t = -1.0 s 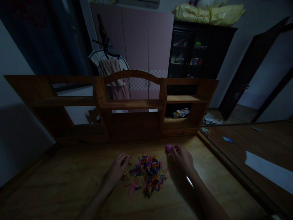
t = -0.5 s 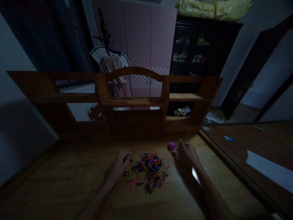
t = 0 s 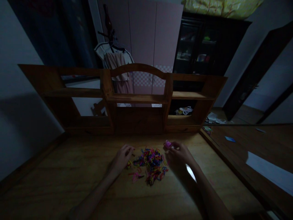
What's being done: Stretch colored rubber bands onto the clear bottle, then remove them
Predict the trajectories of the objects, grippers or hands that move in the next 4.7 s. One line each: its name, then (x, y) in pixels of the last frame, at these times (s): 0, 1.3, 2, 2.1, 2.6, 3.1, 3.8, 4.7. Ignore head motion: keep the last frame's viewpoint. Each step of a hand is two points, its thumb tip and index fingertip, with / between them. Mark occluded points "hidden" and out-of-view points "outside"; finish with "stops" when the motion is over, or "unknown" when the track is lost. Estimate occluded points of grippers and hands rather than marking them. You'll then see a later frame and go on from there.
pile of colored rubber bands: (151, 164) (151, 164) (151, 166) (150, 167) (150, 168) (147, 170) (147, 164) (152, 167)
left hand: (133, 149)/(135, 150) (135, 149)/(140, 148) (146, 143)/(149, 142) (148, 143)/(152, 145) (147, 147)/(154, 153) (139, 146)/(144, 148) (139, 145)/(145, 150) (151, 155)/(152, 160)
right hand: (170, 147)/(170, 145) (176, 141)/(175, 143) (157, 152)/(150, 153) (157, 152)/(151, 153) (161, 154)/(154, 154) (137, 185)/(139, 158) (143, 181)/(140, 164) (153, 171)/(154, 156)

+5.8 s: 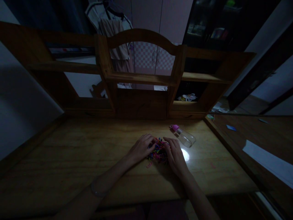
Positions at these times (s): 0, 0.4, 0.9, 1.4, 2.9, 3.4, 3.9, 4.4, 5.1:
red rubber band: hidden hidden hidden (152, 141) (143, 130) (111, 132) stops
left hand: (156, 144)/(156, 145) (155, 140)/(155, 140) (157, 143)/(158, 140) (155, 142)/(157, 138) (142, 130)/(144, 129) (112, 131)/(111, 129) (118, 177)/(121, 181) (120, 178)/(122, 187) (120, 177)/(122, 186)
right hand: (167, 145)/(163, 139) (167, 145)/(163, 140) (166, 145)/(162, 140) (166, 145)/(162, 141) (170, 144)/(165, 141) (168, 146)/(164, 142) (154, 145)/(150, 141) (147, 142)/(144, 142) (138, 135)/(138, 135)

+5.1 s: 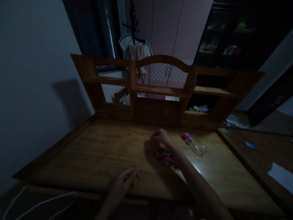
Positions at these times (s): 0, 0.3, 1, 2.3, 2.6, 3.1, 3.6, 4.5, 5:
blue rubber band: (150, 139) (145, 134) stops
yellow-green rubber band: hidden hidden hidden (170, 148) (171, 150) (163, 163) (165, 166) (170, 164) (170, 164)
left hand: (137, 170)/(137, 179) (137, 169)/(137, 179) (137, 170)/(137, 180) (137, 170)/(138, 179) (138, 169)/(138, 177) (163, 166)/(163, 163) (164, 170)/(163, 170) (163, 162)/(163, 156) (165, 155)/(166, 156)
right hand: (152, 138)/(152, 138) (149, 132)/(148, 131) (169, 156)/(165, 148) (172, 150)/(172, 149) (172, 152)/(173, 150) (166, 165)/(166, 165) (171, 166)/(167, 168) (177, 164)/(176, 160) (179, 165)/(177, 161)

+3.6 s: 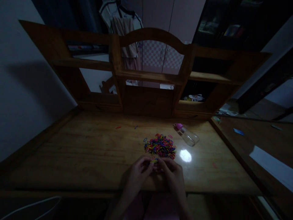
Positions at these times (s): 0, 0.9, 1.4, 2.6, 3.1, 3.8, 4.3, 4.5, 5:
left hand: (154, 164)/(153, 163) (154, 154)/(154, 149) (156, 148)/(157, 149) (127, 143)/(125, 141) (147, 152)/(148, 150) (152, 154)/(153, 155) (152, 149)/(151, 150) (150, 147)/(151, 148) (150, 150)/(150, 150)
right hand: (161, 161)/(158, 162) (168, 157)/(168, 152) (170, 158)/(168, 154) (169, 158)/(166, 155) stops

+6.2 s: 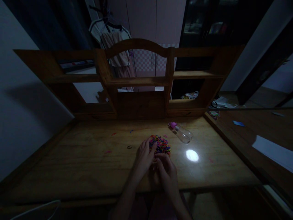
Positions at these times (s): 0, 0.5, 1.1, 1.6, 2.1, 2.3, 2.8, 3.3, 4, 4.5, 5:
pile of colored rubber bands: (160, 146) (159, 149) (166, 158) (168, 164) (169, 160) (168, 160) (167, 165) stops
blue rubber band: (131, 131) (131, 131) (131, 131) (131, 131) (131, 131) (131, 131) (131, 131) (133, 130) (139, 132) stops
black rubber band: (129, 147) (129, 147) (129, 147) (129, 147) (129, 147) (129, 147) (135, 147) (138, 155) stops
left hand: (155, 145)/(153, 139) (149, 145)/(146, 139) (160, 153)/(158, 146) (164, 155)/(163, 146) (158, 153)/(159, 147) (154, 152)/(154, 146) (135, 147)/(137, 147) (134, 133)/(134, 129) (111, 152)/(110, 152) (121, 164)/(126, 165) (147, 166)/(151, 169)
right hand: (159, 159)/(156, 157) (163, 130)/(160, 131) (157, 142)/(157, 148) (164, 151)/(161, 150) (163, 133)/(161, 135) (161, 139)/(161, 144) (168, 151)/(168, 155) (175, 153)/(166, 155) (170, 152)/(170, 151) (171, 151)/(171, 150) (169, 148)/(169, 146)

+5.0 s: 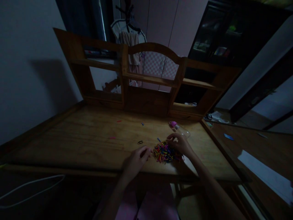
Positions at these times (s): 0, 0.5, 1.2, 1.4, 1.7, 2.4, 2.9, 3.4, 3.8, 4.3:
pile of colored rubber bands: (167, 153) (167, 153) (167, 153) (167, 153) (168, 152) (172, 151) stops
left hand: (150, 149)/(152, 155) (150, 149)/(152, 154) (150, 149)/(152, 154) (149, 148)/(151, 152) (165, 160)/(157, 141) (171, 162)/(163, 142) (176, 162)/(167, 141) (165, 152)/(167, 149) (165, 153)/(166, 153) (161, 149)/(160, 150)
right hand: (169, 140)/(168, 140) (167, 139)/(165, 137) (158, 137)/(159, 143) (171, 133)/(168, 137) (183, 143)/(179, 140) (185, 147)/(179, 143) (183, 147)/(179, 142) (186, 147)/(181, 144) stops

